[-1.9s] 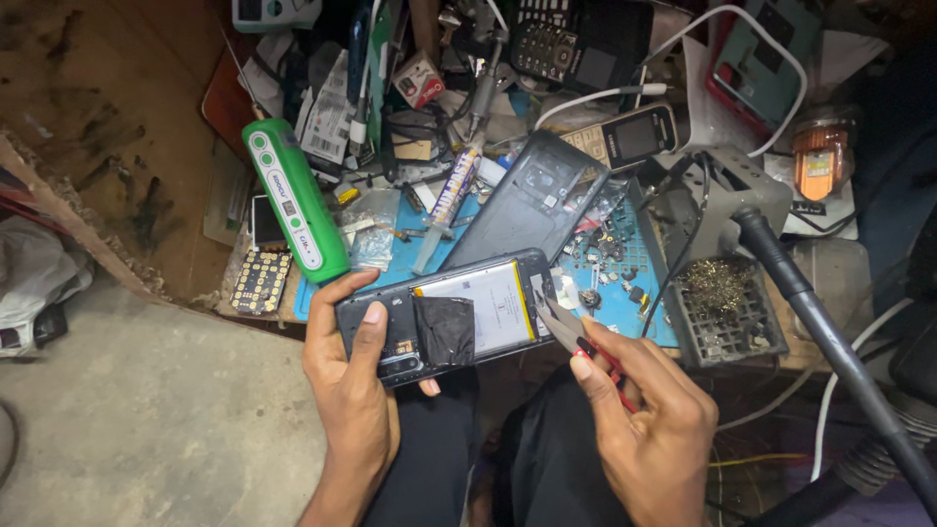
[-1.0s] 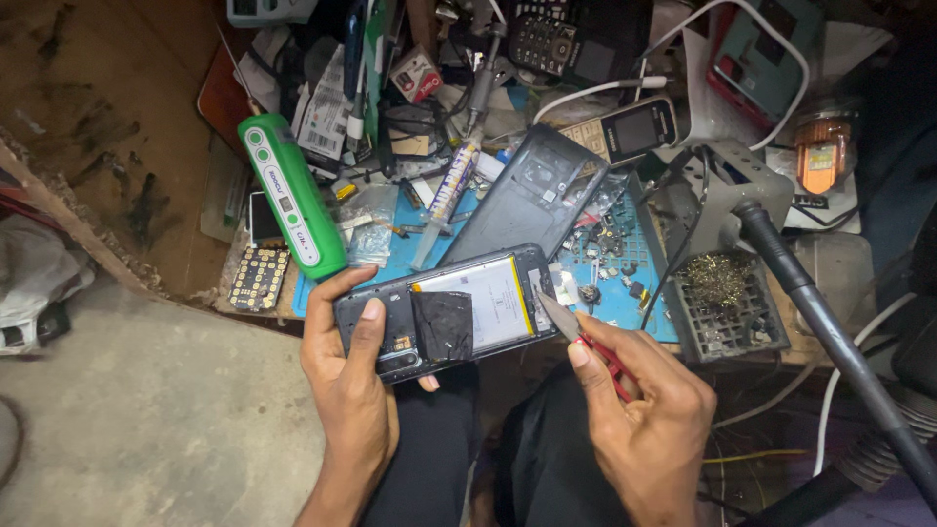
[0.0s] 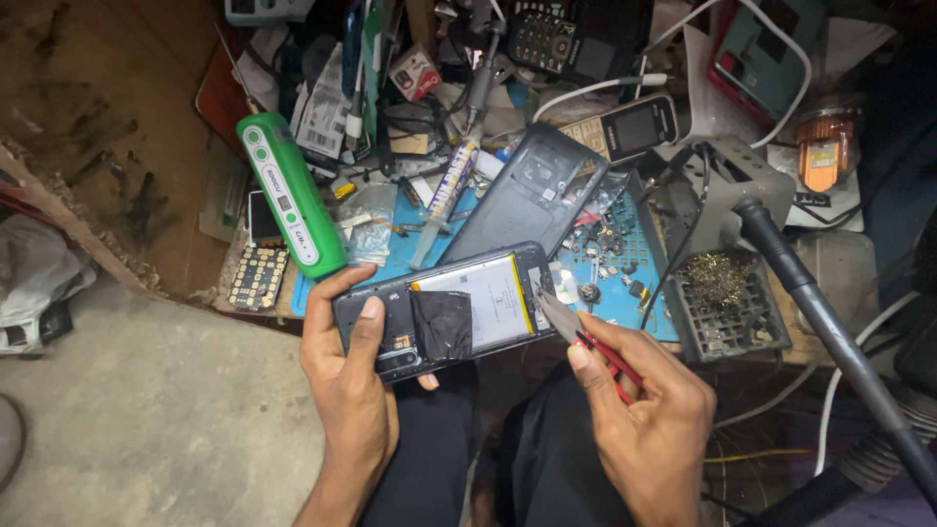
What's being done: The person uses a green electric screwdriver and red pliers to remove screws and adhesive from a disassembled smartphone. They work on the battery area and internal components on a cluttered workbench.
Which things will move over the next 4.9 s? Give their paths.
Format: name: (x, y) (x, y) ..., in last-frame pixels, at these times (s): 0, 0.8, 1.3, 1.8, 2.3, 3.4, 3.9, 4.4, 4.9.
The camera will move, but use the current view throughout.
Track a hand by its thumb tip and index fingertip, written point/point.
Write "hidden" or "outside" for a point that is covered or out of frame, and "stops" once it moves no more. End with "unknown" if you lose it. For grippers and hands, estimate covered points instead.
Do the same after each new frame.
red-handled snips: (589, 343) (585, 337) (583, 339) (586, 350) (586, 343) (598, 353) (590, 348) (586, 350) (624, 349)
right hand: (577, 348)/(590, 316) (574, 342)/(587, 310) (572, 342)/(584, 309) (574, 357)/(583, 323) (575, 351)/(590, 314) (585, 366)/(598, 322) (579, 353)/(593, 314) (579, 352)/(590, 323) (616, 367)/(624, 328)

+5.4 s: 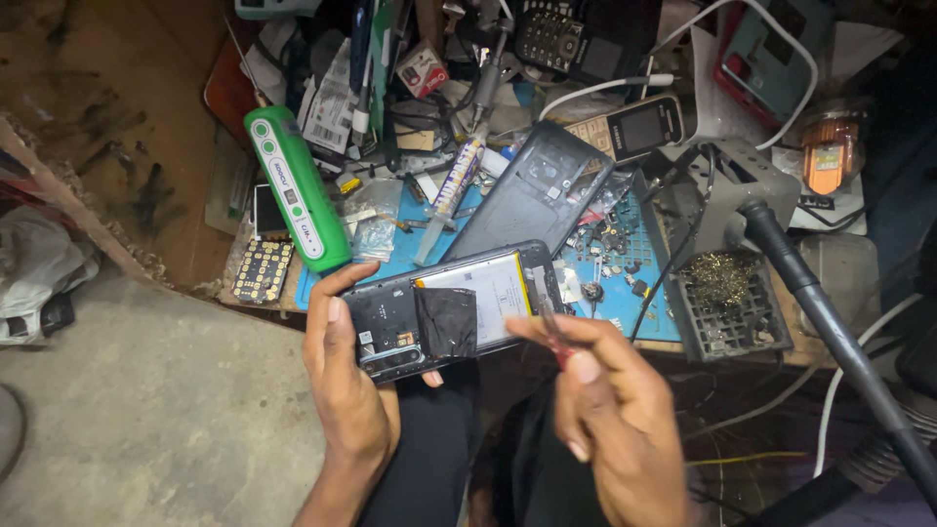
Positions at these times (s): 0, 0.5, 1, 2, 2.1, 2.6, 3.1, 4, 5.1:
red-handled snips: (561, 347) (463, 373) (614, 378) (584, 353) (584, 353) (583, 351) (581, 351) (632, 349) (647, 414)
left hand: (331, 301)/(374, 268) (347, 304)/(365, 262) (370, 301)/(374, 264) stops
right hand: (586, 357)/(547, 327) (458, 382)/(444, 351) (605, 393)/(610, 344) (576, 356)/(585, 315) (577, 358)/(586, 318) (574, 355)/(582, 315) (570, 351)/(583, 319) (616, 361)/(629, 321) (674, 418)/(640, 386)

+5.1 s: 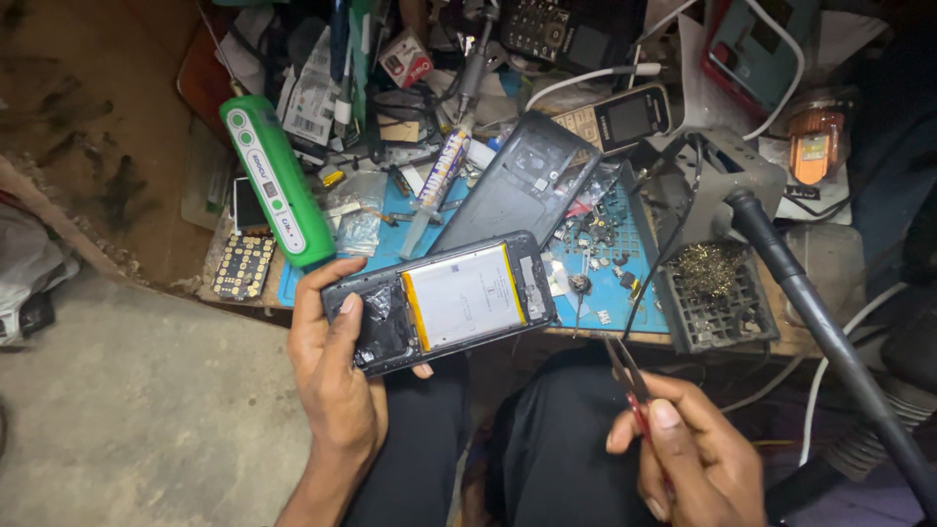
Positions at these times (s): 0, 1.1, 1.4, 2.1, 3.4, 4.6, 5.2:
opened smartphone with exposed battery: (436, 303) (431, 310) (432, 313) (446, 315) (397, 291) stops
red-handled snips: (638, 407) (438, 115) (415, 101) hidden (425, 157) stops
green electric screwdriver: (277, 181) (277, 181) (277, 181) (321, 145) (542, 470) (536, 470) (533, 472)
left hand: (352, 297)/(356, 264) (345, 300)/(354, 265) (348, 304)/(352, 270) (356, 304)/(361, 276) (324, 305)/(322, 271) (328, 314)/(345, 272) (326, 314)/(342, 272)
right hand: (665, 411)/(632, 379) (428, 144)/(426, 49) (434, 92)/(422, 55) (273, 112)/(347, 3) (573, 434)/(520, 391) (544, 426)/(503, 404) (529, 429)/(494, 410)

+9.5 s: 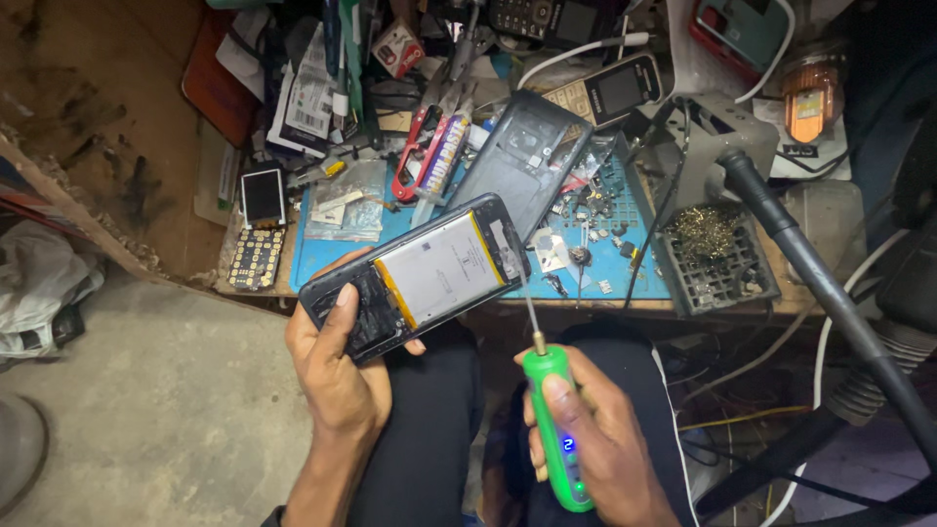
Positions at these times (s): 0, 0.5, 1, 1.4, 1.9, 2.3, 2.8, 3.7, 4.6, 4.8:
opened smartphone with exposed battery: (414, 278) (414, 277) (412, 277) (411, 277) (412, 278) (415, 280) (413, 279) (441, 275) (464, 281) (467, 283)
green electric screwdriver: (559, 429) (558, 429) (560, 429) (561, 428) (560, 427) (558, 427) (562, 428) (522, 440) (527, 451) (535, 455)
left hand: (345, 290)/(361, 256) (345, 289)/(360, 257) (342, 287)/(360, 255) (344, 289)/(359, 257) (342, 289)/(360, 258) (346, 289)/(361, 258) (344, 290)/(362, 259) (389, 282)/(404, 279) (395, 279)/(402, 305) (392, 278)/(402, 305)
right hand: (550, 383)/(521, 364) (548, 384)/(520, 366) (552, 380)/(524, 364) (551, 381)/(524, 363) (553, 380)/(525, 362) (549, 380)/(522, 363) (552, 379)/(524, 363) (507, 428)/(483, 385) (523, 427)/(472, 440) (532, 418)/(474, 451)

